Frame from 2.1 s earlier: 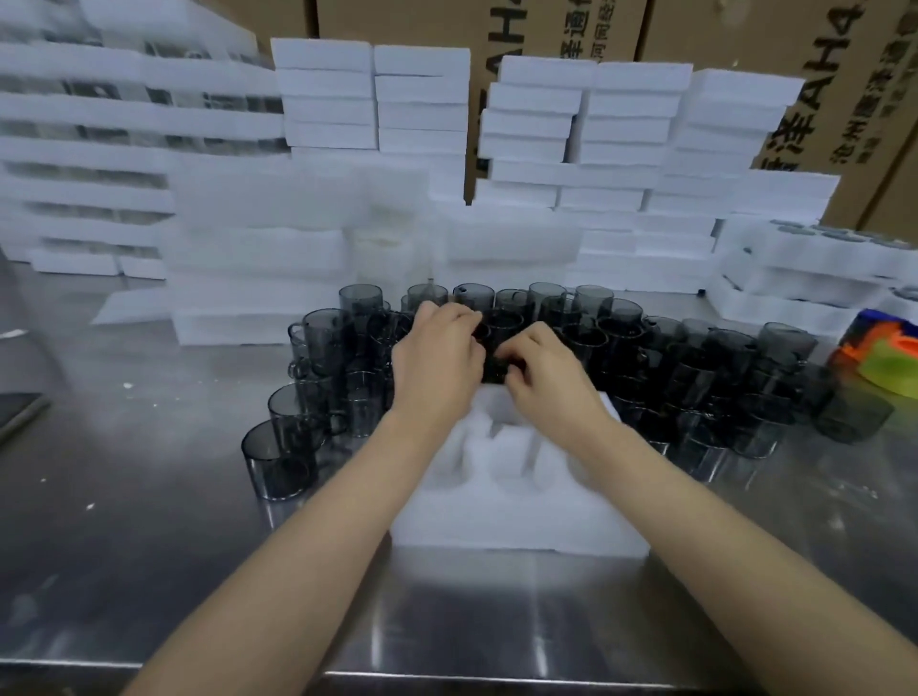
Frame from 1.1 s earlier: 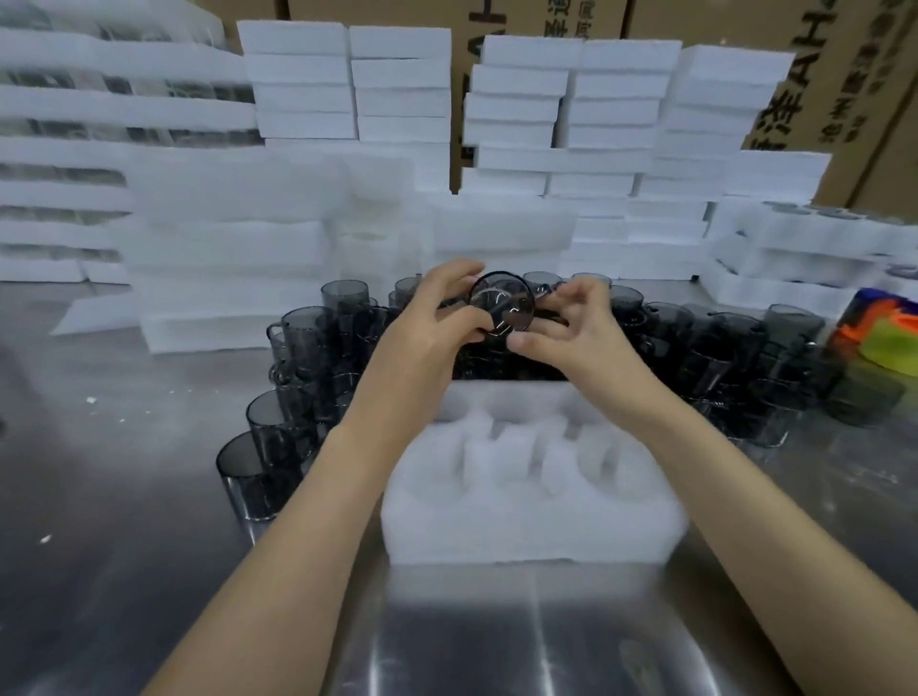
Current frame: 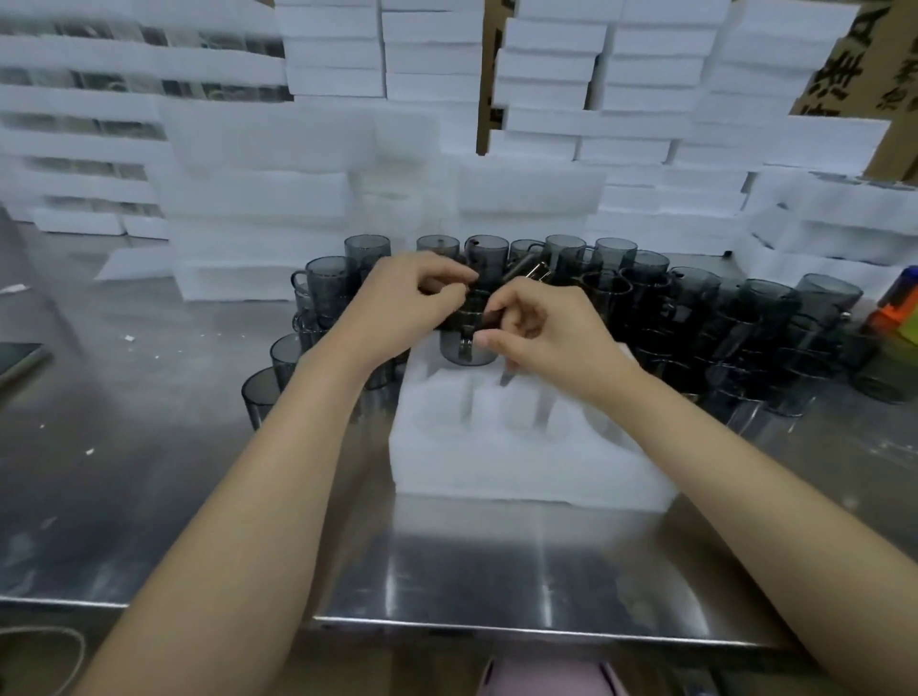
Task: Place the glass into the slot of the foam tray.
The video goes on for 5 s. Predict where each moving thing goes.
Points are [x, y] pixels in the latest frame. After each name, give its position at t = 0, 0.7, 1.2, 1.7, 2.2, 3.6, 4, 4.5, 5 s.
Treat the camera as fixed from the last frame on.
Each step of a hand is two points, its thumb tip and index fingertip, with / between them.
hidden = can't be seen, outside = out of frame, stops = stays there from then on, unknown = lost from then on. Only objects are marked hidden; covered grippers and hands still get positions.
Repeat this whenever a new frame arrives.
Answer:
smoky glass mug: [468, 330] [453, 349] [477, 351] [467, 355] stops
smoky glass mug: [607, 300] [607, 300] [607, 300] [604, 296] [526, 274] [527, 356] stops
smoky glass mug: hidden hidden hidden hidden hidden [648, 288] [640, 282] [616, 247] [531, 296]
left hand: [459, 288]/[485, 274] [447, 314]/[466, 311] [459, 327]/[463, 317] [462, 324]/[482, 310] [519, 302]/[496, 242] [521, 286]/[502, 340] [514, 290]/[508, 334] [491, 293]/[504, 272] [548, 347]/[512, 282]
right hand: [476, 333]/[487, 318] [482, 356]/[469, 346] [476, 359]/[461, 361] [605, 295]/[613, 289] [545, 298]/[544, 290] [511, 358]/[490, 328] [623, 292]/[611, 261] [601, 274]/[606, 246] [558, 326]/[554, 310]

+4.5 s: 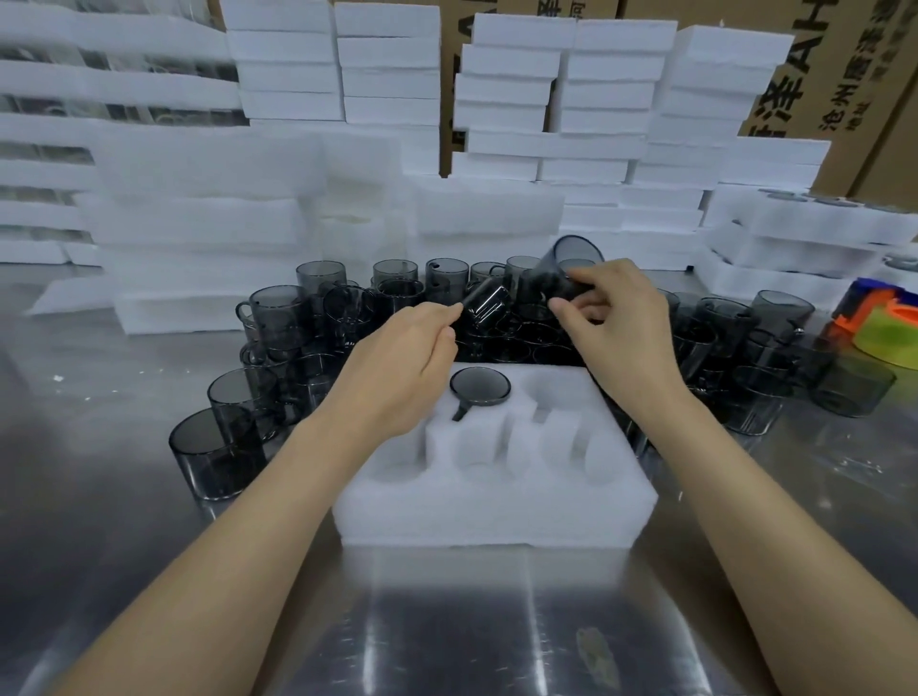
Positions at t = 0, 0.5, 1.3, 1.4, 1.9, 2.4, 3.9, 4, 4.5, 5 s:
smoky glass mug: [568, 273] [479, 327] [504, 339] [522, 356] [539, 363] [551, 383] [548, 391] stops
smoky glass mug: hidden hidden hidden hidden hidden hidden [579, 264] [514, 291] [487, 335] [421, 389]
left hand: [443, 322]/[458, 299] [503, 378]/[464, 310] [508, 384]/[470, 333] [505, 380]/[482, 330] [486, 375]/[493, 364] [455, 347]/[477, 357] [467, 338]/[479, 311] [492, 349]/[468, 243] [501, 400]/[485, 270] [416, 433]/[452, 355]
right hand: [556, 299]/[561, 270] [513, 355]/[507, 339] [496, 358]/[502, 296] [514, 366]/[509, 316] [520, 368]/[510, 309] [535, 403]/[505, 349] [591, 274]/[592, 273] [543, 307]/[543, 301] [483, 376]/[505, 358] [513, 329]/[490, 334]

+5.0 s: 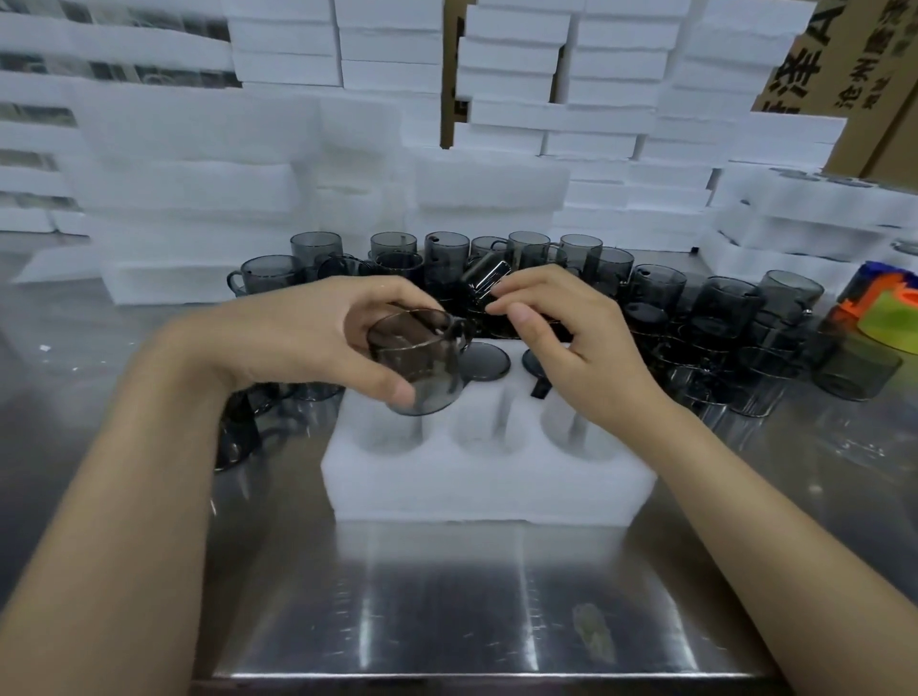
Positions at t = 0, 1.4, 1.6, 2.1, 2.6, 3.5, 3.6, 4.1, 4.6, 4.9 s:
smoky glass mug: [417, 359] hidden hidden hidden [410, 389] stops
smoky glass mug: hidden hidden hidden hidden hidden hidden hidden hidden [511, 259] [482, 279]
left hand: [412, 406]/[451, 327] [491, 382]/[492, 339] [487, 378]/[488, 331] [501, 380]/[496, 350] [505, 381]/[500, 368] [508, 368]/[495, 363] [519, 352]/[494, 363] [409, 231]/[466, 287] [513, 325]/[490, 242] [513, 331]/[474, 235]
right hand: [515, 302]/[490, 307] [502, 336]/[496, 331] [494, 331]/[487, 331] [489, 329]/[496, 345] [493, 316]/[508, 337] [620, 312]/[619, 322] [611, 317]/[623, 344] [589, 316]/[615, 351] [500, 277]/[516, 287] [480, 322]/[496, 288]

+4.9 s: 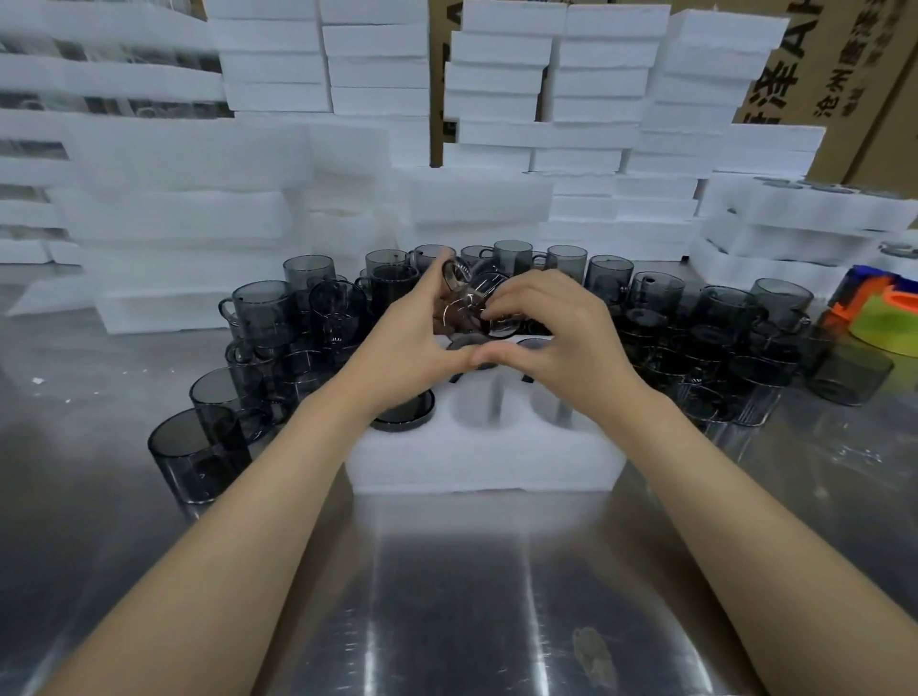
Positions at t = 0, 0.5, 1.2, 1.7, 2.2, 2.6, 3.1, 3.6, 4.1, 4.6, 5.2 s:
smoky glass mug: [472, 299] [474, 301] [497, 366] [492, 382] [484, 386] [484, 400] stops
left hand: [504, 349]/[464, 255] [478, 347]/[455, 243] [522, 379]/[529, 320] [515, 360]/[495, 362] [491, 329]/[462, 370] [488, 367]/[484, 377] [493, 380]/[480, 384] [487, 369]/[507, 374] [528, 413]/[517, 385] [527, 411]/[516, 383] [529, 381]/[506, 293]
right hand: [471, 342]/[486, 307] [480, 340]/[485, 321] [512, 302]/[518, 334] [503, 329]/[499, 346] [495, 338]/[500, 354] [498, 370]/[488, 359] [564, 326]/[536, 327] [569, 323]/[544, 320] [559, 327]/[542, 331] [576, 329]/[555, 303] [561, 292]/[551, 270]

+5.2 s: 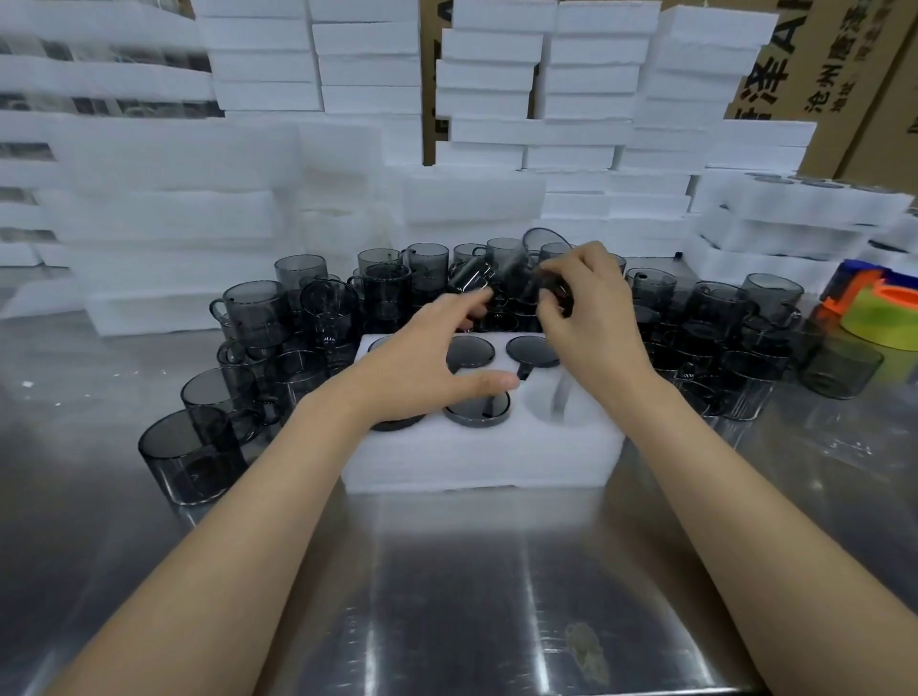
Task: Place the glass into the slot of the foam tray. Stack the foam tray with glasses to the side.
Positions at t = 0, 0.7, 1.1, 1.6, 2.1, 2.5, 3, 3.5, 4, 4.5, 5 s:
white foam tray with six slots: [482, 412] [482, 412] [482, 412] [482, 412] [482, 412] [482, 412] [482, 412] [482, 412] [482, 412] [482, 412] [507, 421]
smoky glass mug: [396, 413] [396, 413] [396, 413] [396, 413] [396, 413] [396, 413] [396, 413] [396, 413] [396, 413] [396, 413] [424, 387]
smoky glass mug: [478, 405] [478, 405] [478, 405] [478, 405] [478, 405] [478, 405] [478, 405] [478, 405] [478, 405] [478, 405] [517, 371]
smoky glass mug: [534, 270] [462, 296] [478, 316] [555, 375] [560, 387] [563, 395] [560, 395] [556, 401] [554, 401] [542, 398] hidden
left hand: [521, 378]/[498, 290] [486, 335]/[453, 261] [506, 364]/[486, 268] [516, 385]/[511, 351] [524, 408]/[517, 375] [528, 408]/[524, 384] [524, 404]/[527, 369] [523, 407]/[539, 400] [526, 406]/[545, 377] [459, 284]/[435, 333] [376, 253]/[419, 301]
right hand: [553, 289]/[543, 267] [480, 325]/[478, 299] [484, 326]/[487, 263] [558, 390]/[533, 342] [565, 431]/[532, 366] [549, 405]/[535, 374] [589, 421]/[532, 372] [569, 429]/[524, 387] [560, 427]/[522, 381] [504, 481]/[493, 411] [532, 474]/[547, 429]

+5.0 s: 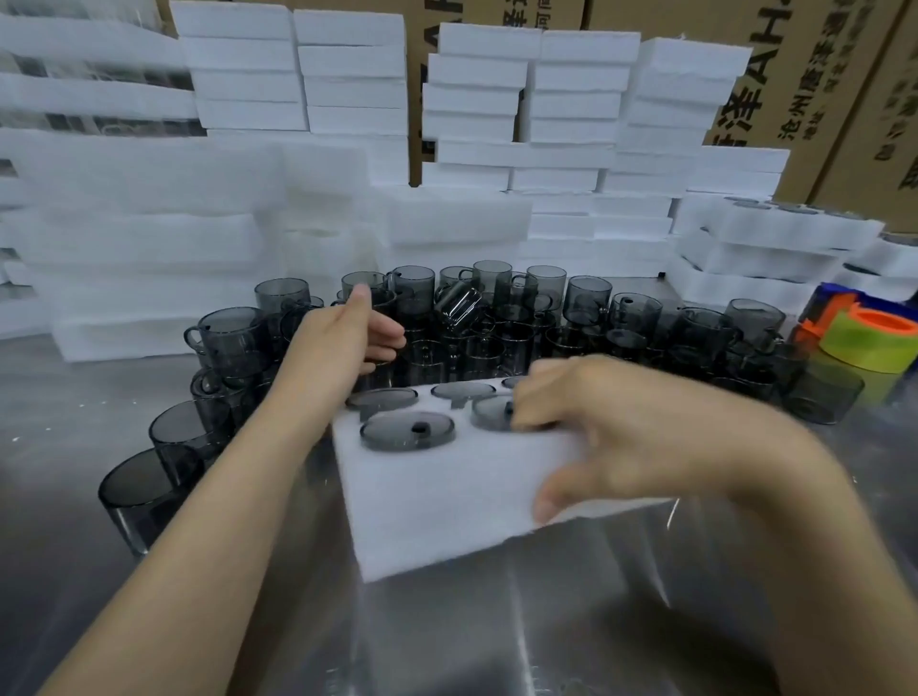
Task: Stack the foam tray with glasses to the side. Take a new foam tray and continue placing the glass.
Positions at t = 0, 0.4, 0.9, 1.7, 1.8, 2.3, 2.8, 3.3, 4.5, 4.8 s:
white foam tray with six slots: [495, 466] [681, 80] [613, 232] [610, 275] stops
smoky glass mug: [407, 431] [675, 14] [581, 218] [554, 261] hidden hidden hidden hidden hidden hidden
smoky glass mug: [505, 412] [748, 77] [619, 220] [592, 266] hidden hidden hidden hidden hidden hidden
white foam tray with six slots: [458, 218] [458, 218] [458, 218] [458, 218] [458, 218] [438, 151] [483, 485] [469, 434] [492, 433] [492, 433]
smoky glass mug: hidden hidden hidden hidden hidden hidden hidden hidden [555, 257] [394, 335]
left hand: [359, 281]/[403, 331] [436, 334]/[457, 330] [479, 401]/[498, 394] [472, 403]/[482, 410] [470, 408]/[480, 412] [449, 387]/[460, 397] [225, 305]/[264, 275] [379, 345]/[384, 334] [365, 384]/[390, 375] [357, 337]/[370, 318]
right hand: [521, 521]/[536, 472] [678, 165]/[727, 150] [621, 242]/[610, 227] [529, 206]/[509, 199] [485, 212]/[466, 191] [445, 178]/[402, 132] [493, 611]/[434, 502] [465, 490]/[443, 436] [579, 273]/[562, 254] [431, 356]/[415, 350]

